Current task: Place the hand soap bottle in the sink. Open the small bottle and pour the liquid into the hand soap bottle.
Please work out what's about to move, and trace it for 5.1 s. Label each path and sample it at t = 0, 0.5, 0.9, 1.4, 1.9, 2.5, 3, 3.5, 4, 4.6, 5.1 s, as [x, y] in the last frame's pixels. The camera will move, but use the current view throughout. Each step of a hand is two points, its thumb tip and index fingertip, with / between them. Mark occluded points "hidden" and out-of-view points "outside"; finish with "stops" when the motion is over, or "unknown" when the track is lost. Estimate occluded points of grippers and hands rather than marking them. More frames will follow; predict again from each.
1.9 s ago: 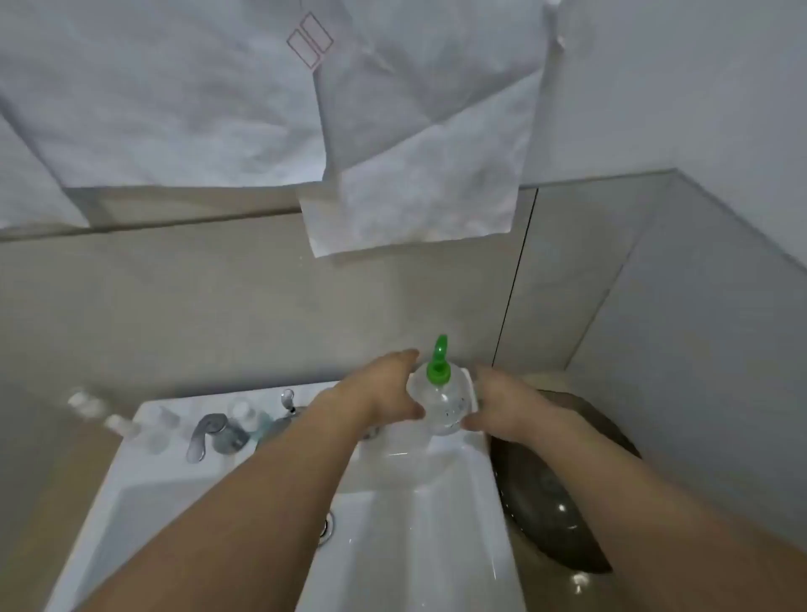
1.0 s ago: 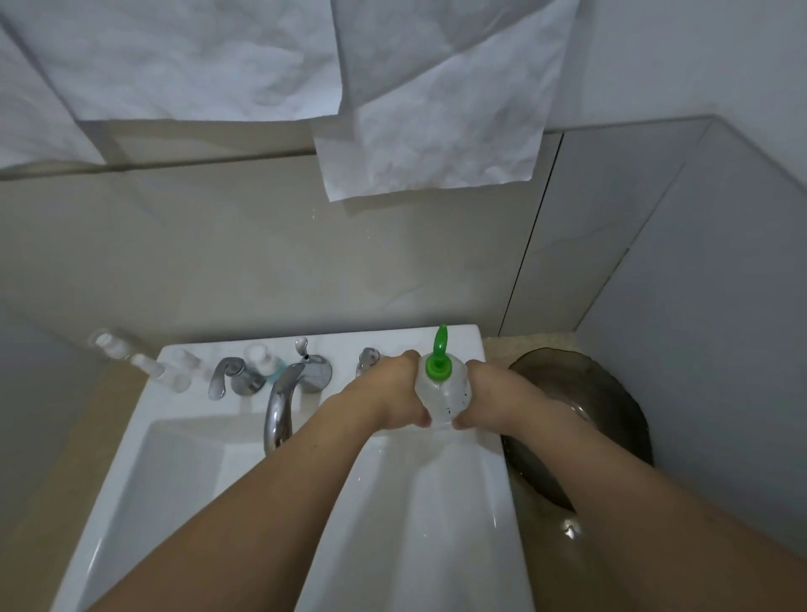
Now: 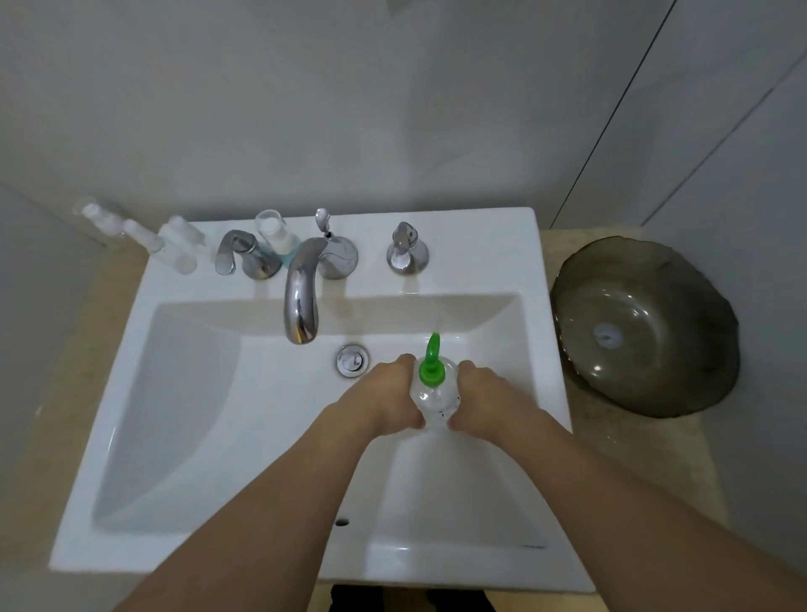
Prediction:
small blue-tinted bottle: [288, 250] [288, 250] [288, 250] [288, 250] [299, 254] [228, 304] [262, 370] [316, 365] [325, 349] [316, 351] [311, 353]
white pump cap with clear cover: [272, 228] [272, 228] [272, 228] [272, 228] [234, 248] [175, 280] [234, 352] [290, 361] [299, 344] [292, 354] [287, 354]
left hand: [420, 423]/[416, 380] [407, 411]/[413, 376] [398, 323]/[405, 291] [248, 220]/[248, 195] [272, 225]/[282, 210] [178, 270]/[183, 264] [234, 333]/[228, 342] [288, 338]/[284, 354] [305, 347]/[308, 338] [301, 346]/[292, 349] [297, 337]/[287, 356]
right hand: [452, 414]/[458, 385] [460, 418]/[466, 389] [454, 296]/[462, 233] [346, 231]/[357, 174] [312, 232]/[321, 187] [197, 366]/[199, 320] [225, 381]/[263, 328] [296, 382]/[309, 365] [307, 373]/[322, 358] [297, 374]/[318, 360] [291, 377]/[317, 371]

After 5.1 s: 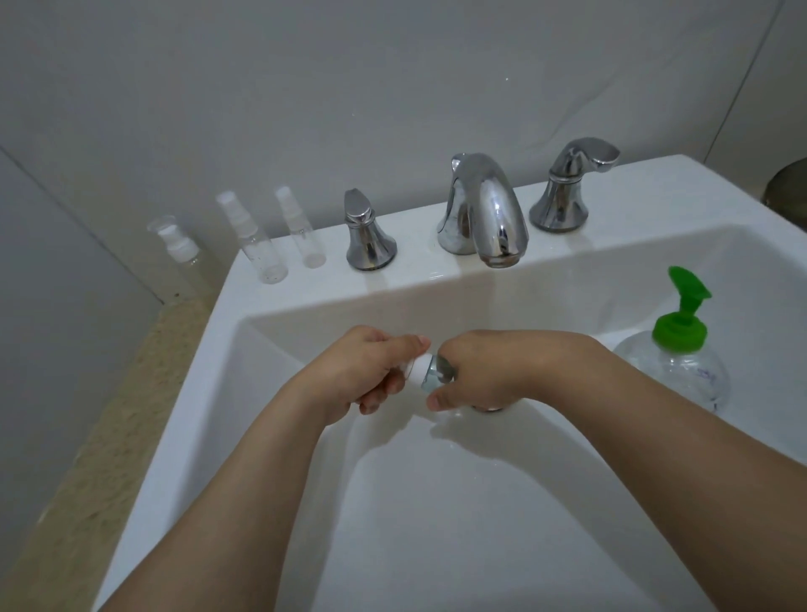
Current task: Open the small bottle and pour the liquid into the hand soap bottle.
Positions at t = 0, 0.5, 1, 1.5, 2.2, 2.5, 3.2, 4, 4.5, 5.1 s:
clear hand soap bottle with green pump: [676, 360] [676, 360] [676, 360] [676, 360] [676, 360] [676, 360] [676, 360] [676, 360] [676, 360] [673, 388]
small blue-tinted bottle: [440, 372] [446, 360] [453, 360] [455, 361] [467, 351] [452, 344] [459, 362] [741, 352] [767, 340] [752, 339]
white pump cap with clear cover: [416, 367] [416, 360] [423, 359] [425, 360] [393, 311] [377, 296] [407, 237] [437, 261] stops
left hand: [428, 340]/[413, 373] [430, 330]/[421, 375] [436, 314]/[427, 365] [440, 318]/[427, 377] [395, 297]/[416, 339] [398, 299]/[390, 305] [439, 245]/[417, 270] [585, 337]/[583, 348] [723, 287]/[680, 301] [625, 303]/[697, 291]
right hand: [425, 401]/[456, 394] [440, 393]/[455, 360] [449, 391]/[454, 354] [451, 391]/[456, 357] [462, 383]/[478, 351] [445, 381]/[459, 344] [459, 397]/[467, 362] [713, 402]/[725, 352] [751, 361]/[747, 317] [735, 352]/[723, 300]

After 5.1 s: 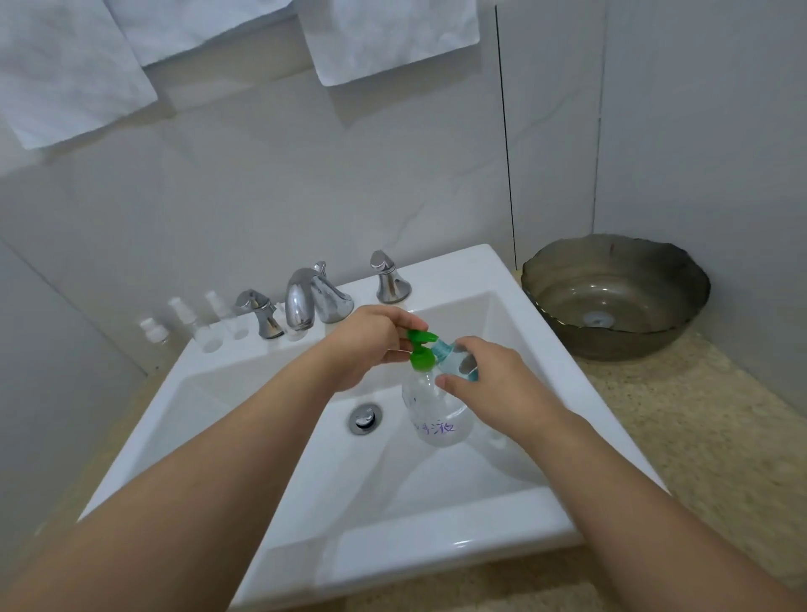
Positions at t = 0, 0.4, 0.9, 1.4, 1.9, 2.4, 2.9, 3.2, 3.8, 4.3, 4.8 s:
left hand: [389, 346]/[423, 335] [415, 322]/[429, 350] [413, 336]/[431, 363] [414, 346]/[434, 365] [416, 338]/[427, 359] [430, 310]/[429, 357] [419, 337]/[430, 363] [419, 334]/[431, 362] [428, 329]/[433, 360] [420, 338]/[431, 361] [443, 315]/[438, 364]
right hand: [437, 369]/[450, 339] [437, 367]/[449, 330] [428, 358]/[440, 325] [431, 368]/[452, 352] [431, 367]/[449, 344] [430, 362]/[446, 338] [429, 369]/[447, 347] [430, 370]/[448, 348] [427, 366]/[445, 343] stops

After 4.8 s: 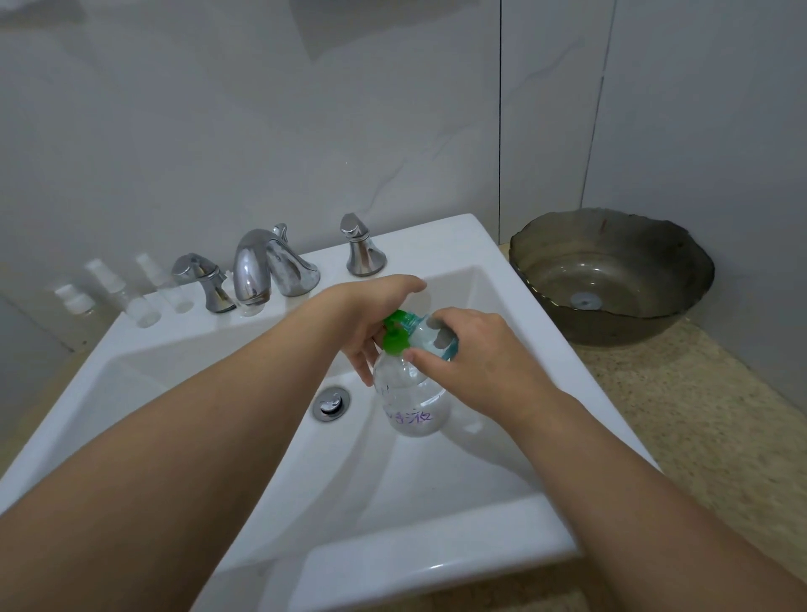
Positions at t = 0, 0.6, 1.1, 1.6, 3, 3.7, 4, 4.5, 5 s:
left hand: [424, 292]/[415, 347] [392, 317]/[404, 343] [419, 290]/[414, 344] [392, 320]/[406, 347] [390, 318]/[403, 341] [416, 299]/[411, 342] [397, 315]/[404, 342] [396, 315]/[402, 340] [416, 305]/[409, 341]
right hand: [403, 347]/[424, 320] [404, 355]/[425, 330] [403, 345]/[424, 318] [405, 352]/[425, 337] [404, 357]/[423, 332] [400, 347]/[418, 319] [402, 353]/[423, 334] [402, 354]/[419, 328] [402, 347]/[420, 323]

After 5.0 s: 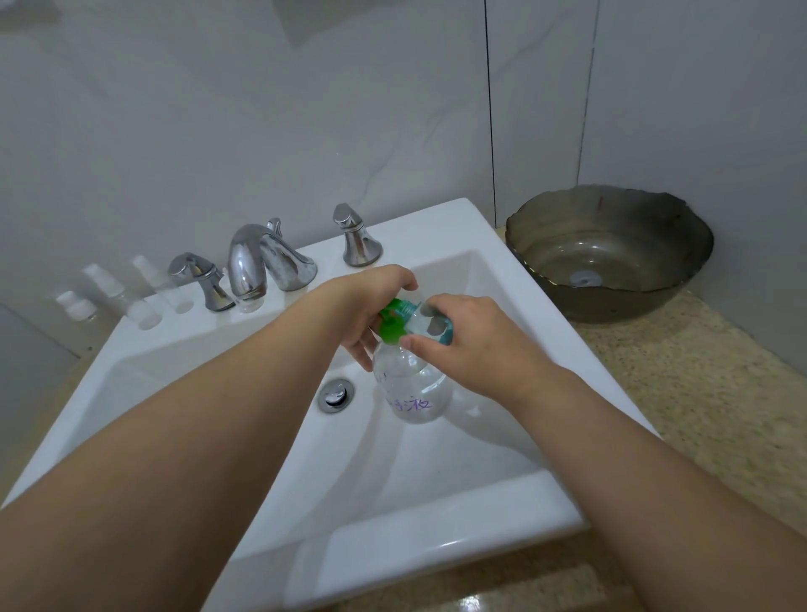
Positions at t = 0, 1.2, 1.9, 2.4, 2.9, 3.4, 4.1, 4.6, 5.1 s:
left hand: [414, 292]/[409, 328] [412, 274]/[400, 328] [390, 303]/[402, 333] [418, 281]/[408, 329] [390, 306]/[401, 332] [388, 307]/[403, 335] [389, 310]/[404, 336] [390, 305]/[401, 333] [415, 275]/[410, 330]
right hand: [401, 334]/[418, 309] [399, 333]/[419, 310] [399, 343]/[419, 320] [398, 334]/[417, 306] [401, 343]/[422, 328] [400, 340]/[418, 316] [401, 341]/[420, 324] [401, 340]/[418, 315] [398, 333]/[416, 311]

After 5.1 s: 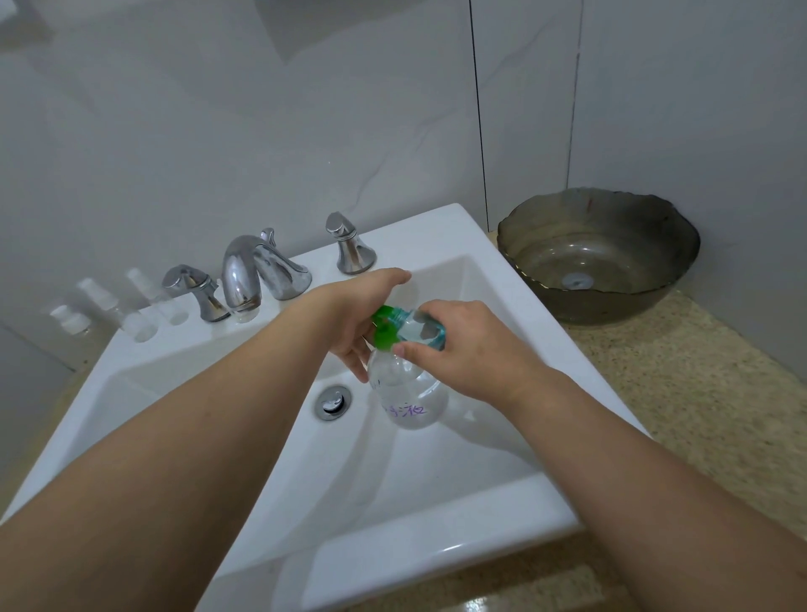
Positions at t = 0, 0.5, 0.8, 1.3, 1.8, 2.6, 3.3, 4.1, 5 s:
left hand: [409, 281]/[405, 336] [380, 316]/[396, 340] [394, 299]/[399, 340] [402, 291]/[403, 336] [382, 315]/[397, 340] [383, 313]/[396, 336] [402, 290]/[399, 332] [376, 317]/[393, 333] [379, 323]/[398, 342]

